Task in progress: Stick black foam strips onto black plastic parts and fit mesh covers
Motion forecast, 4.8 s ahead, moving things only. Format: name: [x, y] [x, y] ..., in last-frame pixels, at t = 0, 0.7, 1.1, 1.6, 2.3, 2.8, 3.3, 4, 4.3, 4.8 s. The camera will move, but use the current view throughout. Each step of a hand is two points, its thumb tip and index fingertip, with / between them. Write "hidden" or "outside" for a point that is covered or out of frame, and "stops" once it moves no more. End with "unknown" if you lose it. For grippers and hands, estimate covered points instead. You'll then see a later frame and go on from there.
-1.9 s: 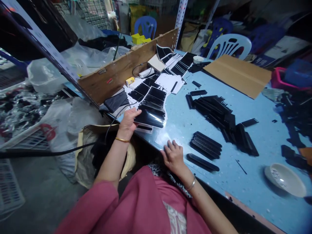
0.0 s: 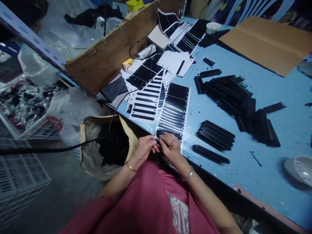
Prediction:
black foam strip: [166, 140] [227, 148] [237, 165] [241, 159] [232, 139] [224, 141] [219, 140] [218, 140] [220, 140] [221, 140]
left hand: [159, 142]/[159, 140] [155, 141]/[152, 139] [223, 157]/[209, 161] [209, 149]/[205, 140] [200, 132]/[201, 128] [200, 139]/[202, 134] [200, 139]/[202, 136] [201, 138]/[203, 136] [207, 135]/[203, 135] [207, 135]/[204, 136]
right hand: [161, 139]/[158, 139] [224, 150]/[222, 147] [226, 171]/[227, 162] [243, 171]/[241, 169] [238, 150]/[237, 148] [234, 153]/[231, 149] [226, 150]/[223, 147] [223, 150]/[220, 147] stops

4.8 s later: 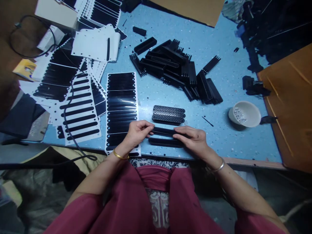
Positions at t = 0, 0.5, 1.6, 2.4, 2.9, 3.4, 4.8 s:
white backing sheet of black strips: [122, 112] [122, 112] [122, 112] [123, 119] [123, 120] [121, 116] [121, 116]
black foam strip: hidden hidden hidden [120, 154] [116, 149] [152, 146] [168, 121]
right hand: [174, 135]/[174, 132] [177, 135]/[173, 132] [178, 137]/[176, 132] [114, 161]/[113, 154] [114, 151]/[111, 152] [155, 141]/[155, 140] [184, 127]/[180, 125]

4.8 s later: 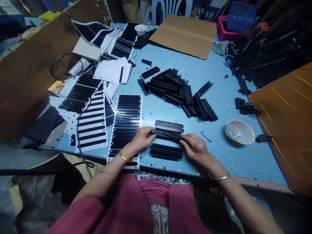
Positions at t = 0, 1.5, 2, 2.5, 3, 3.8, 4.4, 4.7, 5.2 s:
white backing sheet of black strips: [126, 129] [126, 129] [126, 129] [126, 129] [126, 129] [126, 129] [126, 129] [126, 129] [130, 136]
patterned oblong black plastic part: [167, 135] [164, 139] [164, 139] [165, 139] [167, 140] [166, 139] [170, 140] [166, 142] [166, 142]
left hand: [155, 135]/[157, 131] [154, 138]/[157, 134] [155, 134]/[156, 135] [156, 134]/[157, 135] [156, 134]/[157, 135] [158, 139]/[163, 137] [156, 139]/[161, 134] [107, 150]/[110, 153] [112, 171]/[112, 167]
right hand: [183, 141]/[179, 139] [173, 140]/[170, 138] [173, 139]/[170, 137] [175, 140]/[170, 136] [188, 138]/[185, 137] [172, 135]/[179, 140] [193, 140]/[188, 139] [147, 167]/[138, 166] [126, 172]/[124, 165]

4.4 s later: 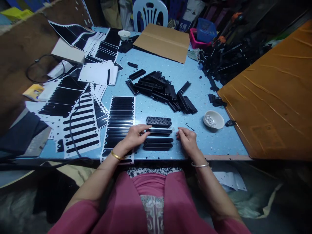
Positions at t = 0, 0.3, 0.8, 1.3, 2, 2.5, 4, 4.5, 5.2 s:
white backing sheet of black strips: [120, 127] [120, 127] [122, 135] [120, 135] [124, 134] [123, 129] stops
black foam strip: hidden hidden hidden [120, 158] [144, 137] [156, 141] [159, 127] [155, 127] [156, 128]
patterned oblong black plastic part: [159, 123] [159, 123] [159, 123] [159, 123] [159, 123] [159, 123] [158, 128] stops
left hand: [148, 133]/[152, 128] [102, 148]/[104, 151] [108, 169]/[107, 166] [111, 168]/[110, 163] [108, 167]/[103, 164] [150, 136]/[148, 144] [146, 130]/[148, 124] [147, 130]/[148, 127] [147, 129]/[148, 127]
right hand: [179, 129]/[175, 130] [143, 157]/[134, 156] [123, 168]/[119, 163] [117, 164]/[114, 163] [145, 136]/[144, 134] [162, 147]/[158, 139] [170, 128]/[168, 127] [165, 127]/[162, 126] [165, 128]/[162, 127]

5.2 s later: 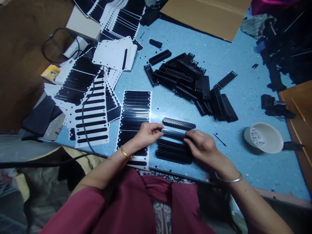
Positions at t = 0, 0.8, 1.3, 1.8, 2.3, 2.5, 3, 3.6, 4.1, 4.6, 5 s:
white backing sheet of black strips: [135, 127] [135, 127] [135, 127] [135, 127] [135, 127] [135, 127] [133, 128] [126, 135] [134, 133] [135, 125] [135, 125]
black foam strip: hidden hidden hidden hidden hidden hidden hidden [122, 161] [169, 142] [174, 153] [177, 133]
left hand: [163, 134]/[165, 130] [164, 130]/[165, 131] [166, 130]/[165, 131] [166, 130]/[166, 129] [166, 130]/[165, 132] [154, 128]/[157, 123] [94, 156]/[94, 159] [111, 174]/[112, 170] [111, 153]/[110, 148] [170, 149]/[165, 151] [171, 130]/[167, 134]
right hand: [187, 138]/[183, 136] [187, 138]/[184, 136] [188, 138]/[185, 136] [210, 137]/[206, 137] [193, 135]/[191, 142] [199, 142]/[193, 140] [124, 165]/[121, 158] [119, 168]/[118, 165] [176, 132]/[170, 132] [175, 159]/[170, 149] [188, 139]/[182, 137]

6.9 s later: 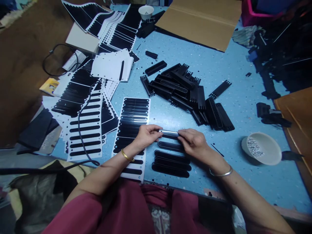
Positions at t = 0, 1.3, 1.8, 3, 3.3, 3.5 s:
black foam strip: [169, 133] [170, 134] [171, 134] [175, 136] [181, 144] [179, 149]
patterned oblong black plastic part: [169, 135] [170, 135] [170, 135] [175, 136] [180, 143] [178, 148]
left hand: [164, 134]/[163, 130] [164, 129]/[164, 130] [165, 129]/[164, 129] [170, 135]/[162, 134] [174, 151]/[179, 143] [176, 167]/[178, 148]
right hand: [180, 137]/[175, 135] [180, 137]/[176, 135] [181, 138]/[176, 134] [185, 133]/[184, 137] [191, 142]/[188, 145] [186, 142]/[183, 136]

